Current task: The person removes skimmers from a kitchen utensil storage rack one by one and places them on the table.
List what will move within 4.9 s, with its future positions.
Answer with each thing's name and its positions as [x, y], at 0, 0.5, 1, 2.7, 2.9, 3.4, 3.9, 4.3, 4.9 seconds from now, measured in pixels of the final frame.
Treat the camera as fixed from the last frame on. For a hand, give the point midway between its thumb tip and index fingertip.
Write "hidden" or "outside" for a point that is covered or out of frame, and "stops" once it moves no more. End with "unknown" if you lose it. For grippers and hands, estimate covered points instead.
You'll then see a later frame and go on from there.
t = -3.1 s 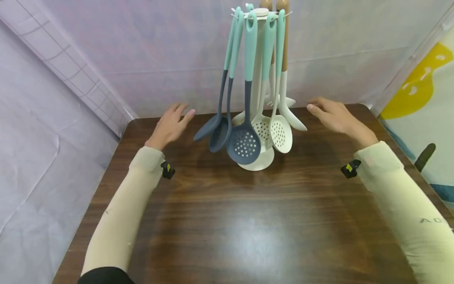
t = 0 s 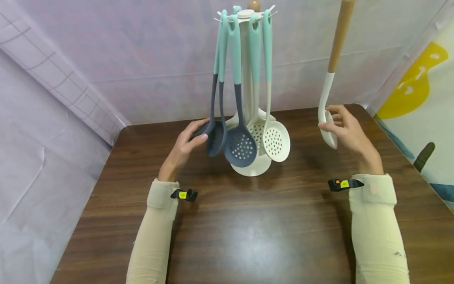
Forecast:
large white skimmer with wooden handle: [328, 84] [360, 121] [372, 141] [368, 148] [367, 147] [384, 162] stops
grey skimmer with mint handle: [214, 88] [213, 88] [213, 89] [213, 88] [211, 88] [211, 87] [183, 80] [171, 83] [169, 119]
left hand: [207, 126] [206, 125] [208, 127] [207, 126] [207, 126] [207, 125] [195, 117] [188, 117] [174, 147]
right hand: [320, 117] [371, 138] [383, 154] [368, 150] [367, 141] [307, 123] [280, 131] [274, 135] [269, 136]

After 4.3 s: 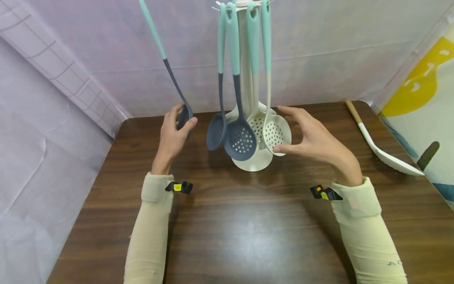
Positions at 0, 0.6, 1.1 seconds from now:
grey skimmer with mint handle: [172, 77] [171, 113] hidden
left hand: [189, 111] [176, 141] unknown

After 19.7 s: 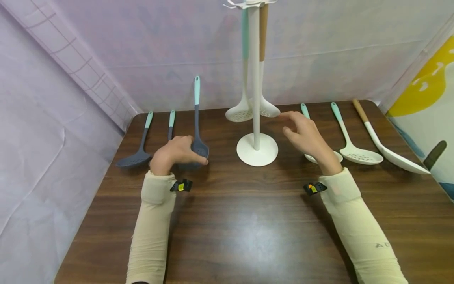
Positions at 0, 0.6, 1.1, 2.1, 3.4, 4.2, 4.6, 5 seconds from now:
grey skimmer with mint handle: [196, 123] [200, 144] [199, 141] [202, 160] stops
small white skimmer with wooden handle: [262, 71] [262, 71] [262, 74] [266, 75] [273, 86] [294, 127] [288, 130] [280, 129]
left hand: [198, 148] [201, 155] [202, 156] [207, 150] [215, 126] [217, 128] [218, 130] [219, 132]
right hand: [280, 121] [269, 129] [272, 124] [283, 119] [299, 114] [307, 125] [293, 127] [279, 137]

